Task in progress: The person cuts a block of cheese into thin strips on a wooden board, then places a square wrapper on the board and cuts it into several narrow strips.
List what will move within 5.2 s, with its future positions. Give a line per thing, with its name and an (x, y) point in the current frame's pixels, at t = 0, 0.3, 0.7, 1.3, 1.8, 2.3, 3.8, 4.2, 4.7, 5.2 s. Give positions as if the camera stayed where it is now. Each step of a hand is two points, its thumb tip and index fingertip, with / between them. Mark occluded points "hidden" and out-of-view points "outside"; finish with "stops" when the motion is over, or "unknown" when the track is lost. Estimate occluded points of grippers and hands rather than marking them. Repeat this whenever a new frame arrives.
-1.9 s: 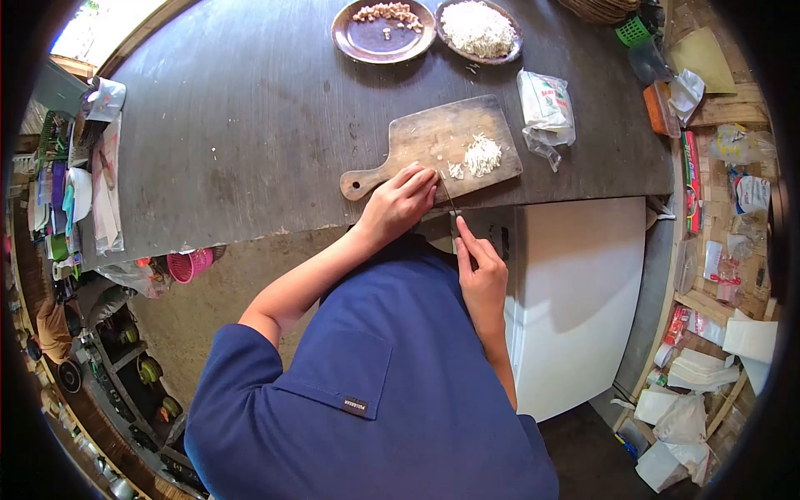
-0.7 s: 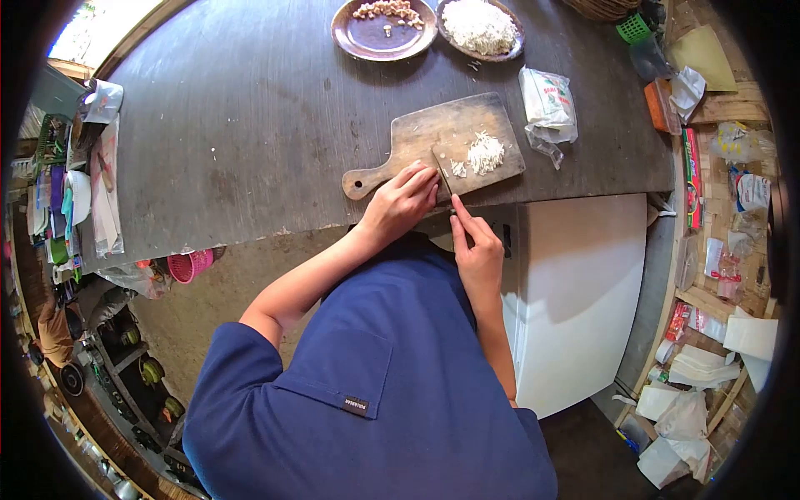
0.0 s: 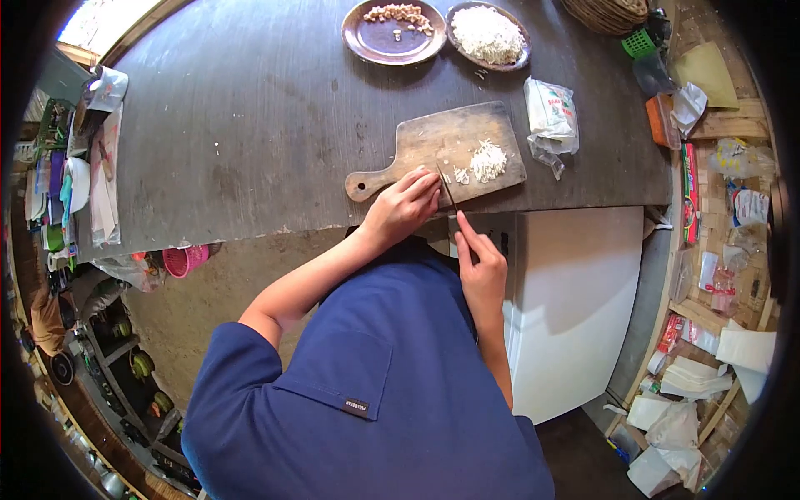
kitchen knife with dark handle: (452, 203) (451, 201) (455, 215) (455, 214) (460, 215) (453, 212) (538, 190) (556, 208) stops
left hand: (433, 194)/(439, 181) (434, 195)/(439, 183) (433, 195)/(438, 184) (433, 194)/(438, 184) (432, 192)/(438, 182) (421, 179)/(427, 167) (481, 156)/(483, 146) (558, 132)/(561, 117) (552, 136)/(549, 123) (549, 130)/(547, 126)
right hand: (459, 236)/(461, 211) (456, 232)/(457, 208) (459, 246)/(462, 221) (460, 243)/(462, 220) (468, 247)/(468, 222) (462, 242)/(464, 218) (526, 207)/(528, 194) (538, 215)/(529, 223) stops

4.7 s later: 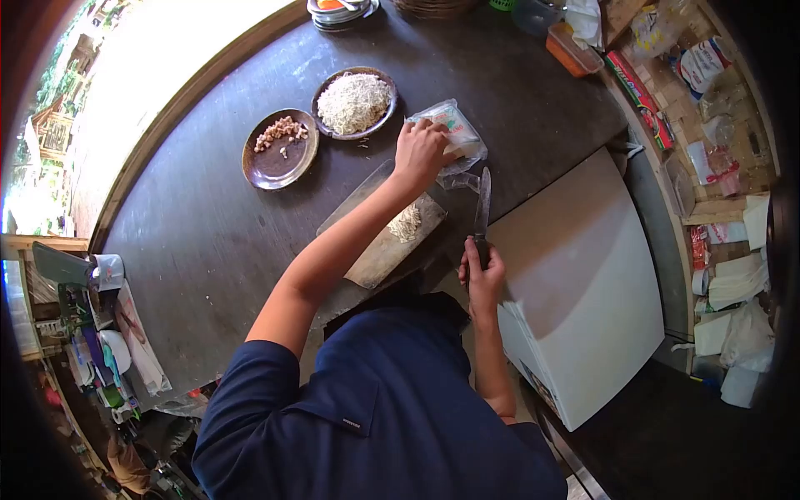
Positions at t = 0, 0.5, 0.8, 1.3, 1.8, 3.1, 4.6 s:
kitchen knife with dark handle: (481, 221) (479, 223) (486, 233) (480, 249) (421, 257) (377, 246) (389, 259)
square white wrapper sheet: hidden hidden hidden (408, 184) (322, 252) (348, 242) (349, 248)
left hand: (454, 156)/(446, 145) (449, 151)/(447, 148) (450, 153)/(447, 154) (378, 160)/(384, 161) (308, 233)/(313, 230) (370, 248)/(348, 220) (353, 235)/(358, 217)
right hand: (468, 240)/(466, 246) (467, 244)/(464, 249) (473, 252)/(470, 259) (465, 273)/(462, 274) (431, 273)/(440, 260) (383, 263)/(374, 240) (405, 286)/(392, 261)

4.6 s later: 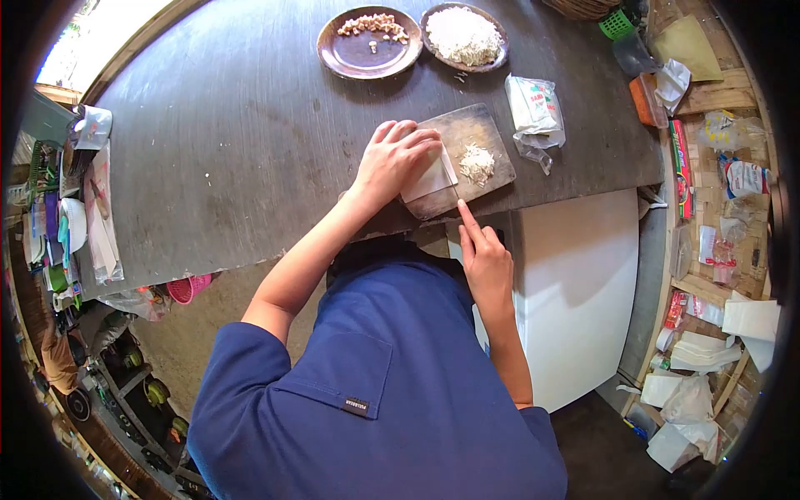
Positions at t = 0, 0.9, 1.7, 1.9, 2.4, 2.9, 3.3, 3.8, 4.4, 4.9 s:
kitchen knife with dark handle: (458, 197) (442, 178) (445, 187) (449, 200) (471, 213) (435, 179) (436, 179) (433, 181) (449, 214) (453, 198)
left hand: (421, 159)/(436, 143) (409, 160)/(418, 140) (412, 161)/(431, 140) (412, 162)/(431, 141) (402, 163)/(410, 142) (409, 163)/(414, 144) (410, 164)/(413, 145) (406, 161)/(424, 139) (404, 161)/(423, 144) (418, 201)/(407, 156)
right hand: (462, 230)/(461, 201) (443, 204)/(445, 175) (447, 223)/(447, 189) (449, 235)/(451, 201) (472, 247)/(478, 216) (437, 209)/(435, 178) (437, 210)/(437, 178) (437, 213)/(437, 180) (452, 252)/(454, 219) (457, 235)/(461, 204)

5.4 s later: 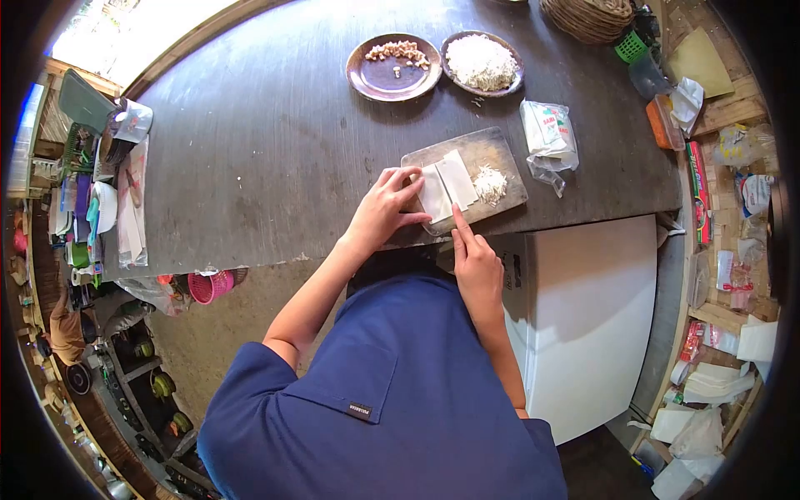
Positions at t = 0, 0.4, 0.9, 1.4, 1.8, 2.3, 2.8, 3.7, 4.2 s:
kitchen knife with dark handle: (452, 204) (450, 202) (449, 201) (448, 200) (452, 207) (469, 247) (448, 208) (440, 204) (445, 213)
left hand: (426, 220)/(423, 178) (431, 197)/(428, 167) (430, 194)/(429, 169) (427, 185)/(431, 163) (427, 182)/(438, 166) (428, 182)/(438, 167) (419, 193)/(424, 173) (422, 189)/(431, 166) (421, 188)/(430, 171)
right hand: (455, 234)/(455, 206) (451, 230)/(451, 202) (450, 232)/(450, 203) (449, 231)/(450, 198) (452, 239)/(454, 207) (471, 287)/(473, 256) (448, 237)/(449, 206) (440, 234)/(441, 201) (445, 246)/(447, 213)

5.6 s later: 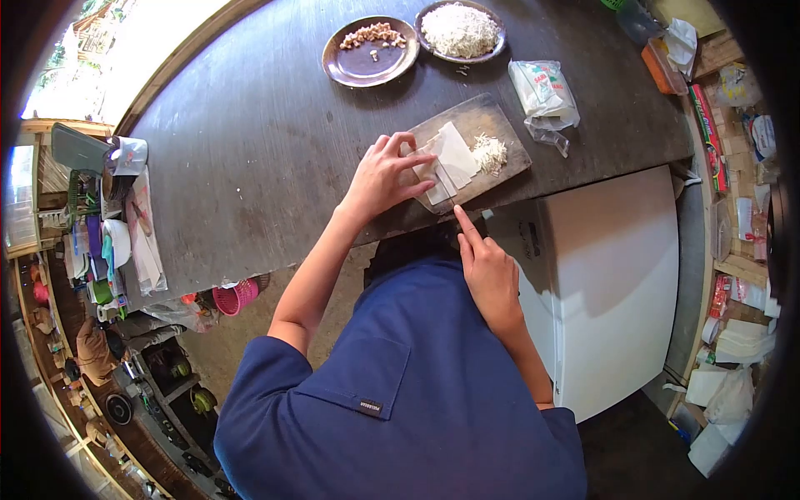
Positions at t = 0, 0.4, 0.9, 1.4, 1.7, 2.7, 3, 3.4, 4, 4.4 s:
kitchen knife with dark handle: (452, 204) (452, 204) (464, 225) (466, 205) (450, 192) (445, 189) (447, 194) (450, 198) (464, 213) (478, 229)
left hand: (428, 184)/(435, 158) (429, 180)/(438, 160) (429, 181)/(436, 161) (421, 189)/(417, 157) (425, 179)/(420, 158) (421, 163)/(425, 150) (420, 163)/(423, 150) (423, 172)/(423, 152) (424, 172)/(423, 151) (423, 176)/(429, 154)
right hand: (460, 240)/(459, 206) (459, 241)/(457, 207) (473, 265)/(470, 232) (474, 237)/(471, 208) (458, 219)/(454, 191) (451, 216)/(447, 187) (454, 224)/(450, 193) (458, 230)/(455, 199) (475, 246)/(468, 214) (493, 267)/(492, 238)

